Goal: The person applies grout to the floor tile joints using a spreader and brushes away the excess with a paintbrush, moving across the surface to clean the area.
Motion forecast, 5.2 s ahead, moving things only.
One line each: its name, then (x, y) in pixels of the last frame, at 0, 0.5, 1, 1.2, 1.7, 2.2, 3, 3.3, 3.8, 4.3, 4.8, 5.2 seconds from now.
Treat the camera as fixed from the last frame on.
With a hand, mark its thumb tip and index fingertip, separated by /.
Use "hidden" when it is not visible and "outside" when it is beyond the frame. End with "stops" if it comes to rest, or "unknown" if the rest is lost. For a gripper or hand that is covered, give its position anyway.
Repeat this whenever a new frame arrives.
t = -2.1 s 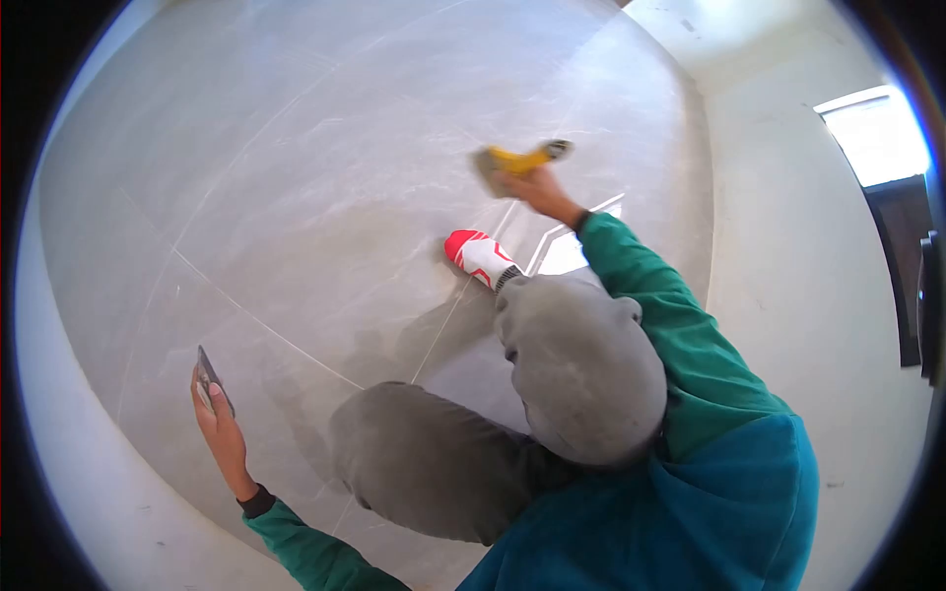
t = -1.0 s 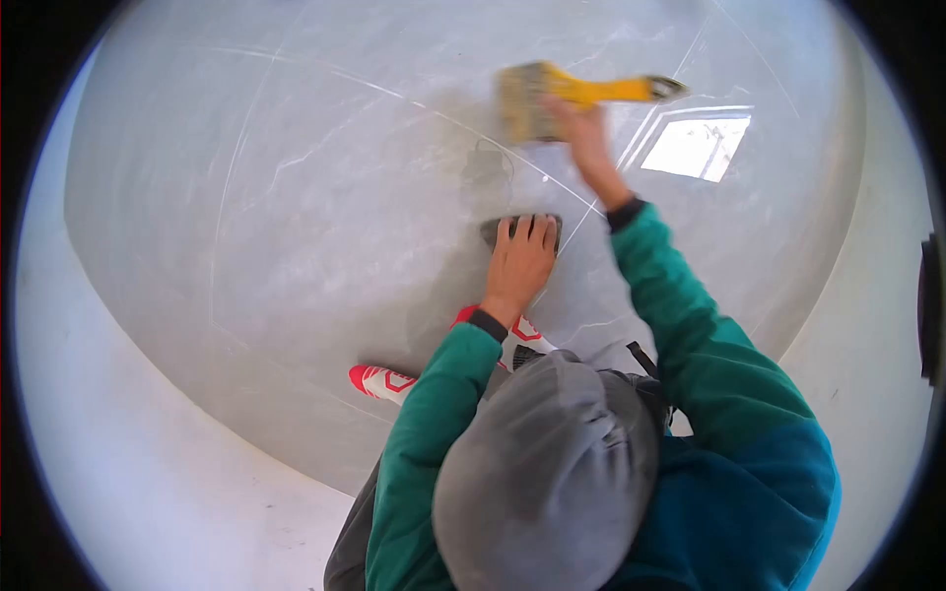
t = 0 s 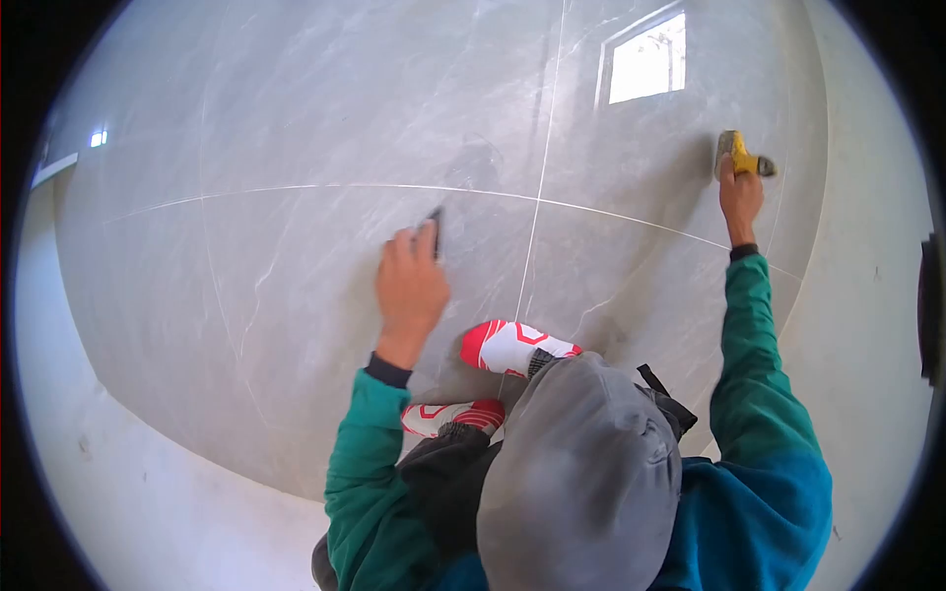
yellow-handled paintbrush: (738, 157) (500, 184) (643, 257) (643, 257) (643, 257) (650, 252) (269, 264) (445, 30) (383, 42) outside (158, 330) outside
flat dark grout spreader: (433, 233) (342, 212) (615, 224) (601, 202) (573, 179) (481, 218) (520, 223) (314, 185) (276, 314) (349, 272) (252, 379) (219, 424)
left hand: (432, 259)/(427, 226) (347, 229)/(339, 202) (582, 233)/(592, 226) (577, 239)/(583, 227) (548, 248)/(544, 233) (497, 237)/(473, 198) (553, 270)/(534, 232) (325, 203)/(308, 191) (281, 333)/(272, 316) (382, 275)/(352, 245) (490, 307)/(463, 281) (223, 422)/(219, 423)
right hand: (718, 154)/(728, 155) (488, 205)/(487, 196) (599, 249)/(601, 229) (599, 203)/(602, 210) (571, 180)/(579, 191) (624, 259)/(657, 227) (284, 261)/(279, 248) (425, 50)/(420, 60) (362, 73)/(376, 62) outside (164, 341)/(172, 328) (577, 10)/outside

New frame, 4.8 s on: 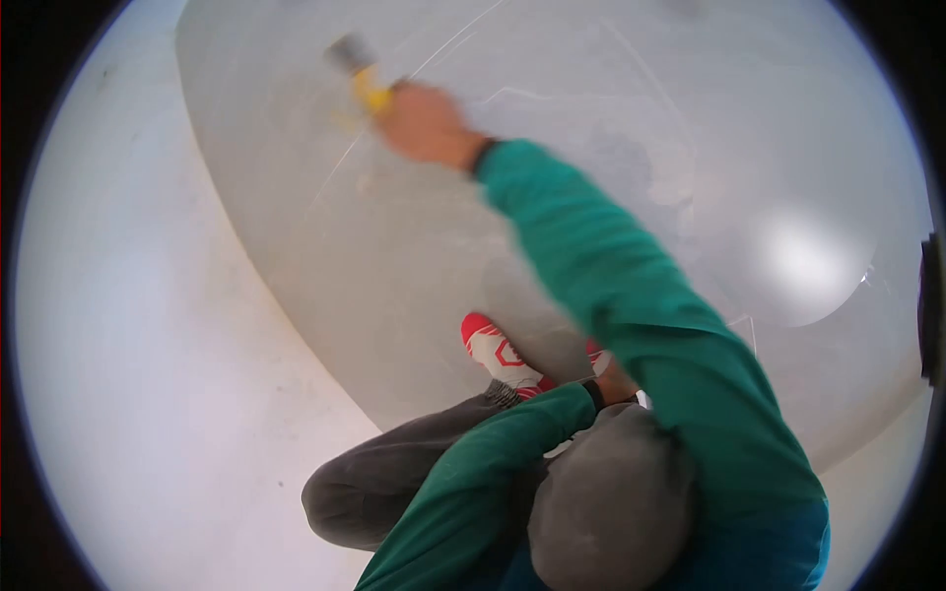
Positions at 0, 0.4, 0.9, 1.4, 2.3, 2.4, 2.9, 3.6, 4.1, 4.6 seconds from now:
yellow-handled paintbrush: (370, 92) (847, 329) (339, 213) (851, 235) (874, 175) (889, 156) (245, 88) (264, 99) (845, 126) outside
flat dark grout spreader: (425, 224) (318, 211) (336, 321) (368, 233) (315, 165) (284, 198) (171, 393) (178, 438) (196, 360) (239, 131)
left hand: (647, 362)/(650, 334) (326, 215)/(318, 210) (351, 327)/(334, 315) (374, 240)/(362, 229) (312, 175)/(305, 174) (288, 205)/(283, 207) (156, 397)/(170, 389) (155, 452)/(169, 430) (172, 367)/(179, 341) (203, 117)/(236, 118)
right hand: (384, 116)/(398, 111) (829, 318)/(843, 296) (342, 233)/(350, 207) (836, 230)/(847, 207) (857, 158)/(867, 146) (875, 148)/(885, 152) (255, 94)/(261, 82) (262, 118)/(270, 110) (834, 101)/(839, 116) outside

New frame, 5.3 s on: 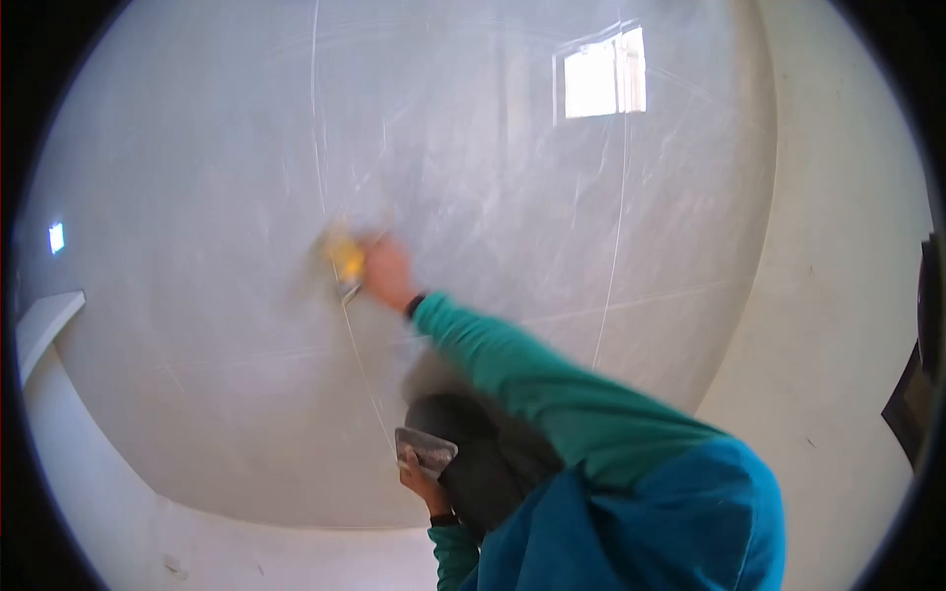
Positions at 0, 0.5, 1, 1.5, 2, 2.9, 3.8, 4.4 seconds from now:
yellow-handled paintbrush: (344, 260) (620, 36) (285, 159) (314, 396) (376, 245) (464, 285) (384, 397) (267, 379)
left hand: (409, 454)/(410, 448) (411, 454)/(418, 448) (413, 457)/(418, 453) (412, 460)/(419, 454) (411, 460)/(418, 452) (412, 462)/(417, 452) (417, 472)/(419, 462) (411, 470)/(415, 459)
right hand: (367, 263)/(360, 244) (607, 34)/(613, 39) (308, 164)/(290, 147) (328, 395)/(314, 383) (379, 267)/(385, 263) (439, 310)/(450, 300) (403, 376)/(392, 378) (277, 383)/(279, 376)

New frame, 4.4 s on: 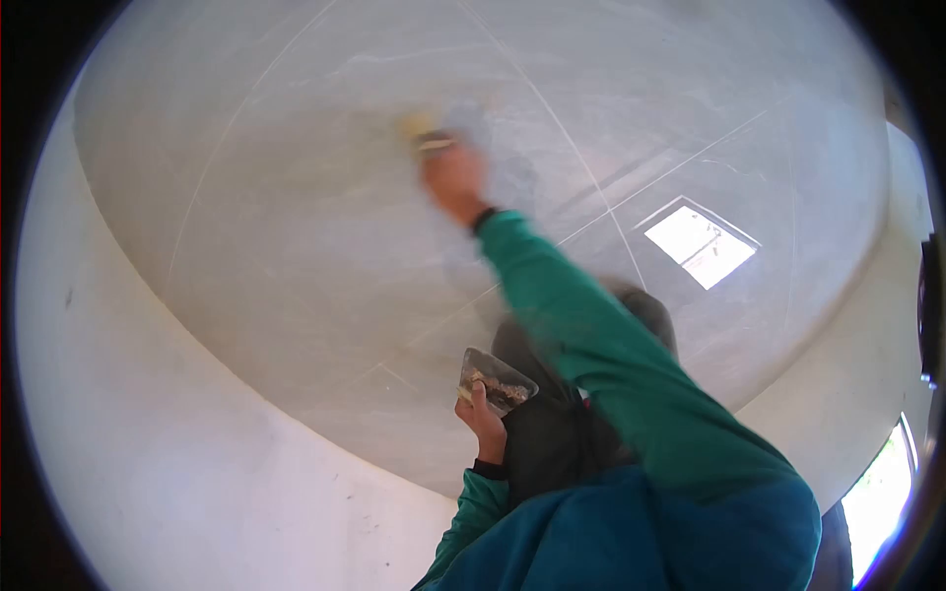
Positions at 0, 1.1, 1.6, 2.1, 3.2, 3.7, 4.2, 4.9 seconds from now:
yellow-handled paintbrush: (426, 136) (552, 125) (606, 156) (511, 162) (434, 334) (504, 360) (521, 396) (377, 411)
flat dark grout spreader: (495, 384) (505, 379) (506, 371) (416, 425) (415, 404) (466, 442) stops
left hand: (476, 390)/(478, 380) (487, 385)/(495, 381) (492, 375)/(499, 373) (409, 427)/(416, 413) (425, 394)/(410, 408) (468, 433)/(457, 449) (475, 434)/(468, 450) (477, 433)/(469, 450)
right hand: (435, 154)/(440, 151) (539, 145)/(551, 156) (580, 176)/(584, 154) (484, 175)/(476, 159) (440, 331)/(433, 333) (507, 348)/(494, 352) (524, 399)/(512, 392) (393, 412)/(383, 405)

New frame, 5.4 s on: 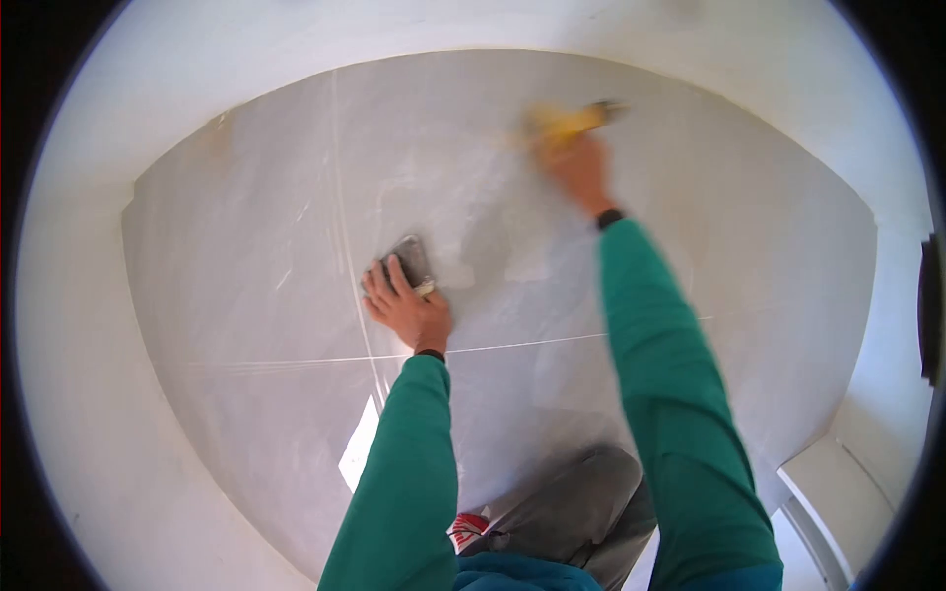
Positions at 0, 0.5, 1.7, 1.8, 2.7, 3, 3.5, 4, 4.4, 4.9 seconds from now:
yellow-handled paintbrush: (565, 124) (355, 91) (542, 104) (338, 198) (460, 236) (540, 54) (618, 127) (678, 145) (651, 90) (663, 36)
flat dark grout spreader: (409, 264) (395, 269) (397, 274) (395, 282) (342, 271) (313, 238) (333, 233) stops
left hand: (422, 287)/(391, 256) (420, 287)/(389, 257) (417, 294)/(382, 261) (413, 293)/(376, 266) (365, 284)/(331, 252) (334, 257)/(304, 229) (348, 255)/(317, 223) (343, 251)/(320, 222) stops
right hand: (537, 146)/(554, 144) (349, 92)/(365, 82) (520, 109)/(542, 95) (359, 189)/(370, 162) (473, 214)/(491, 198) (516, 93)/(545, 101) (600, 154)/(618, 153) (666, 166)/(681, 177) (632, 105)/(644, 107) (634, 22)/(644, 41)

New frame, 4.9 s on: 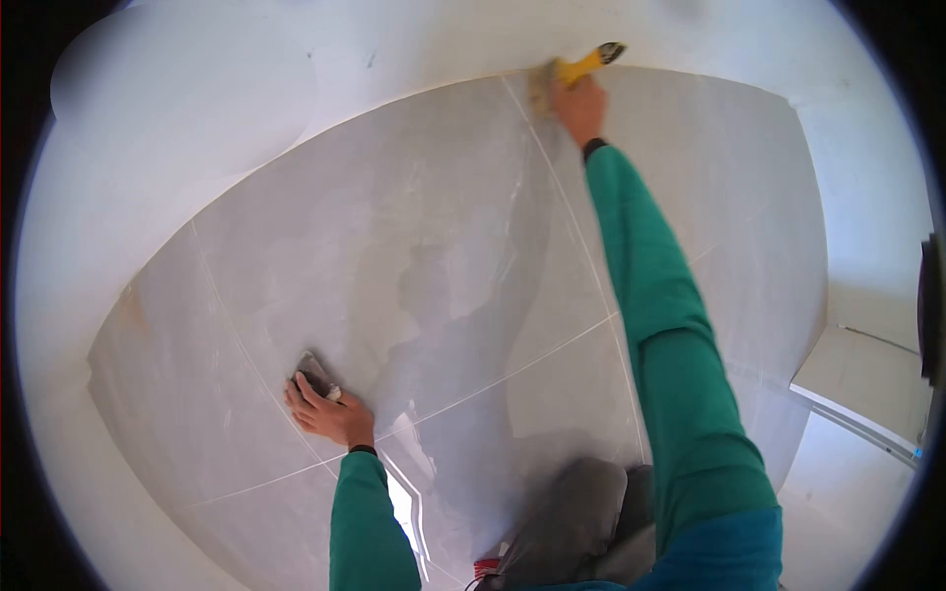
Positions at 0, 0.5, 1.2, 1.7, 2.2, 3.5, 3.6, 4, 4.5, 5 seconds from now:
yellow-handled paintbrush: (568, 75) (583, 77) (592, 204) (662, 363) (648, 430) (715, 327) (730, 348) outside outside (664, 573)
flat dark grout spreader: (315, 375) (318, 374) (323, 373) (328, 377) (330, 374) (309, 363) (292, 352) (559, 479) (637, 513) (643, 514)
right hand: (535, 71)/(549, 84) (556, 72)/(572, 83) (582, 223)/(593, 222) (647, 343)/(655, 345) (642, 399)/(667, 388) (705, 333)/(701, 331) (727, 347)/(723, 342) outside outside (665, 575)/(660, 571)

